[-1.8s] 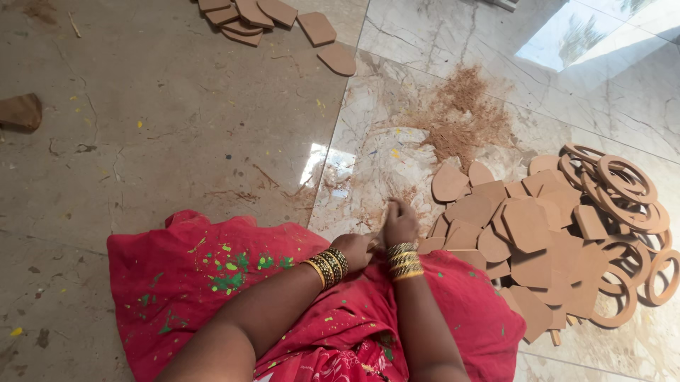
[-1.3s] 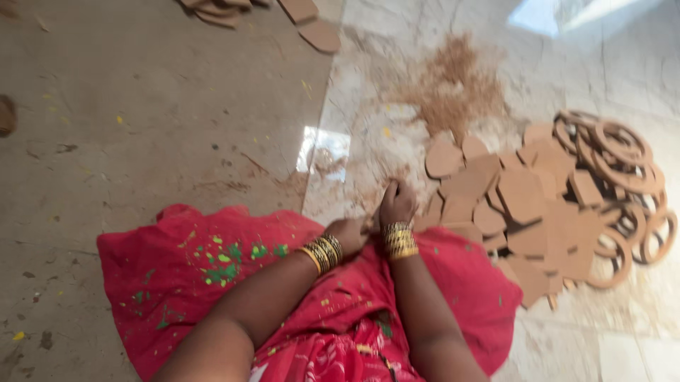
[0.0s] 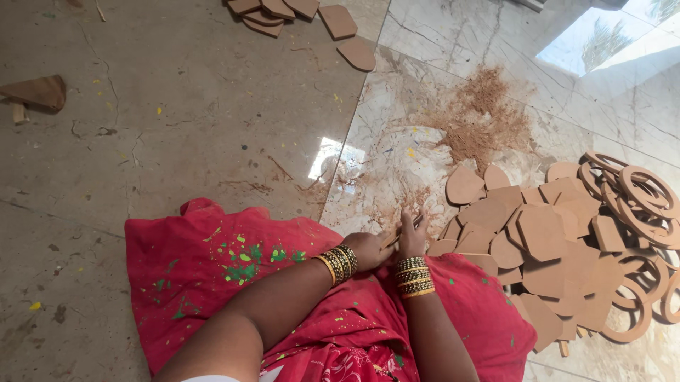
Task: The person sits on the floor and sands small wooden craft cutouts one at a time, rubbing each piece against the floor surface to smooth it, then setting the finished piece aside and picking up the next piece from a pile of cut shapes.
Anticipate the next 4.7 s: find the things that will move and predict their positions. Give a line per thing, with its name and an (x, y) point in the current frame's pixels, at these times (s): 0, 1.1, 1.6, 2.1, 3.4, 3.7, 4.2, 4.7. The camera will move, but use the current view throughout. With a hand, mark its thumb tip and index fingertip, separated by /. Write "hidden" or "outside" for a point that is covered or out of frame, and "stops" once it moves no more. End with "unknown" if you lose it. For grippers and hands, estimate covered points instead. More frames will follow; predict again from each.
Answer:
flat arch-shaped wooden cutout: (389, 241) (383, 250) (380, 250) (376, 249) (375, 245) hidden hidden hidden
small dark sandpaper piece: (415, 215) (404, 211) (402, 213) (399, 212) (391, 210) (381, 219) (387, 218) (379, 221)
left hand: (393, 249)/(391, 235) (373, 260)/(381, 247) (372, 259)/(377, 249) (374, 259)/(375, 250) (373, 255)/(383, 242) (376, 257)/(388, 243) (382, 256)/(392, 241) (384, 252)/(396, 229)
right hand: (409, 212)/(419, 206) (387, 203)/(402, 196) (387, 204)/(400, 197) (382, 208)/(394, 198) (373, 207)/(387, 194) (367, 218)/(378, 204) (370, 217)/(383, 203) (365, 222)/(378, 206)

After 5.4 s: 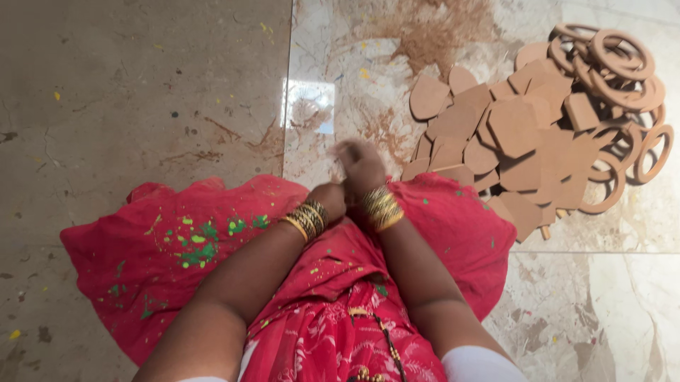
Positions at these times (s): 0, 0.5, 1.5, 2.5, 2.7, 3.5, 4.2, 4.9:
flat arch-shaped wooden cutout: hidden (351, 172) (337, 154) (327, 166) (328, 167) (325, 172) (325, 166) (336, 165)
small dark sandpaper piece: (346, 154) (374, 156) (360, 162) (341, 155) (338, 153) (337, 154) (330, 157) (356, 149)
left hand: (345, 199)/(356, 185) (341, 184)/(342, 164) (337, 154)/(330, 142) (327, 175)/(326, 161) (324, 172)/(325, 163) (325, 177)/(326, 171) (321, 175)/(319, 171) (319, 179)/(321, 170)
right hand: (336, 150)/(346, 145) (372, 135)/(366, 153) (350, 168)/(353, 155) (336, 178)/(341, 146) (338, 167)/(343, 135) (337, 171)/(338, 144) (335, 179)/(334, 147) (348, 167)/(356, 140)

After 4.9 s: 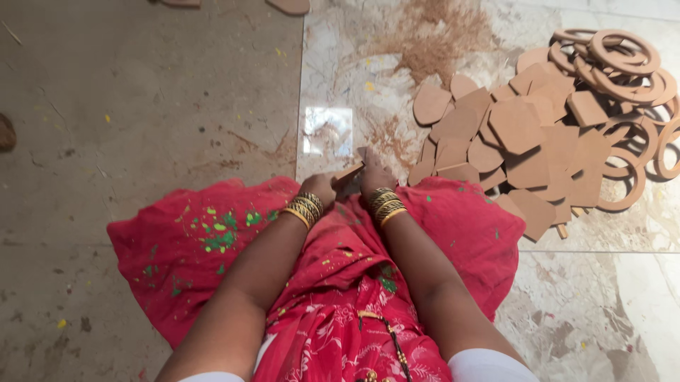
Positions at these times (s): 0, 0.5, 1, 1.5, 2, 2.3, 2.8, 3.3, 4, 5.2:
flat arch-shaped wooden cutout: (348, 175) (343, 159) (350, 175) (352, 171) (348, 174) (345, 179) (351, 176) (358, 173) hidden (183, 168)
small dark sandpaper piece: (367, 158) (383, 148) (374, 149) (330, 165) (357, 158) (348, 162) (361, 156) (334, 170) (376, 171) (362, 184)
left hand: (332, 189)/(335, 181) (343, 174)/(337, 166) (345, 181)/(344, 162) (347, 180)/(344, 174) (350, 181)/(350, 171) (349, 186)/(350, 172) (352, 189)/(351, 172) (352, 187)/(353, 177) (286, 117)/(280, 132) (205, 183)/(171, 148)
right hand: (360, 176)/(366, 150) (372, 160)/(375, 146) (369, 165)/(370, 141) (344, 190)/(337, 154) (356, 198)/(355, 152) (353, 193)/(352, 150) (352, 194)/(353, 154) (340, 193)/(336, 160) (374, 173)/(377, 159) (364, 193)/(368, 177)

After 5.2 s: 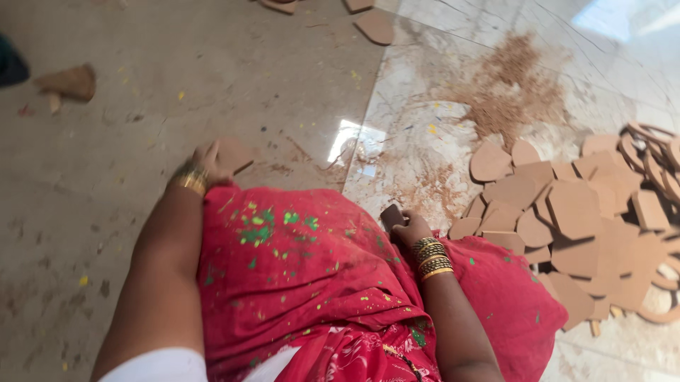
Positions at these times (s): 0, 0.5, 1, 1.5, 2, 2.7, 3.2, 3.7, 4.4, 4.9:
small dark sandpaper piece: (392, 218) (397, 208) (487, 223) (585, 238) (587, 263) (437, 188) (391, 182) (397, 190) (380, 192) (395, 188)
flat wooden cutout with tapered end: (574, 209) (574, 209) (574, 209) (571, 207) (570, 227) (399, 208) (392, 213) (395, 223) (387, 227) (395, 223)
left hand: (245, 176)/(224, 134) (234, 178)/(208, 147) (296, 140)/(296, 125) (367, 200)/(362, 189) (363, 199)/(360, 188) (384, 208)/(382, 202) (377, 222)/(382, 209) (379, 229)/(386, 222) (377, 230)/(382, 226) (384, 229)/(387, 227)
right hand: (392, 227)/(399, 212) (387, 217)/(400, 202) (536, 209)/(559, 204) (561, 218)/(566, 236) (564, 228)/(561, 232) (425, 179)/(434, 168) (379, 184)/(388, 182) (384, 185)/(393, 191) (375, 187)/(379, 195) (389, 191)/(395, 181)

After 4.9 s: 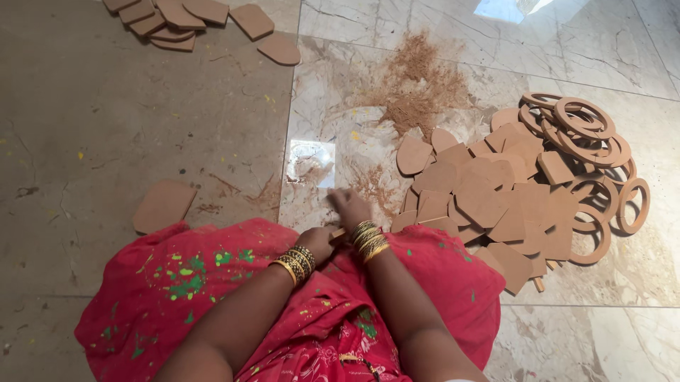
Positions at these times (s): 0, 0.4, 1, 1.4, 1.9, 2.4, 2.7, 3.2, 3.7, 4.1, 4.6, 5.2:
small dark sandpaper piece: (338, 198) (331, 202) (351, 195) (326, 205) (328, 205) (329, 204) (366, 199) (335, 206) (343, 195) (347, 193) (331, 202) (350, 193)
left hand: (335, 241)/(338, 238) (339, 246)/(344, 232) (337, 244)/(340, 234) (337, 244)/(337, 240) (338, 246)/(336, 241) (337, 242)/(333, 240) (341, 237)/(334, 229) (342, 236)/(338, 230) (337, 243)/(342, 231) (333, 241)/(345, 225) (339, 236)/(337, 232) (328, 239)/(332, 229)
right hand: (332, 202)/(337, 191) (323, 203)/(327, 199) (342, 188)/(351, 191) (321, 204)/(331, 198) (323, 206)/(331, 202) (324, 202)/(332, 197) (363, 180)/(363, 189) (324, 204)/(337, 200) (335, 194)/(354, 189) (333, 199)/(355, 183) (320, 206)/(344, 189) (329, 193)/(355, 186)

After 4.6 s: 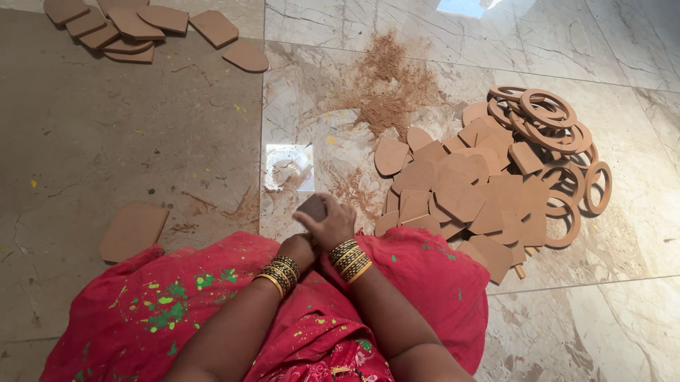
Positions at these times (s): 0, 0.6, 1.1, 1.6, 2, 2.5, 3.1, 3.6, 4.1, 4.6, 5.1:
small dark sandpaper piece: (312, 209) (331, 198) (340, 195) (343, 193) (329, 197) (325, 198) (346, 192) stops
right hand: (301, 214)/(325, 194) (310, 200)/(335, 190) (322, 190)/(344, 184) (325, 189)/(348, 186) (315, 195)/(335, 190) (310, 197)/(334, 191) (329, 187)/(348, 186) (330, 188)/(352, 185) (328, 190)/(350, 183) (332, 188)/(354, 183) (334, 186)/(340, 183)

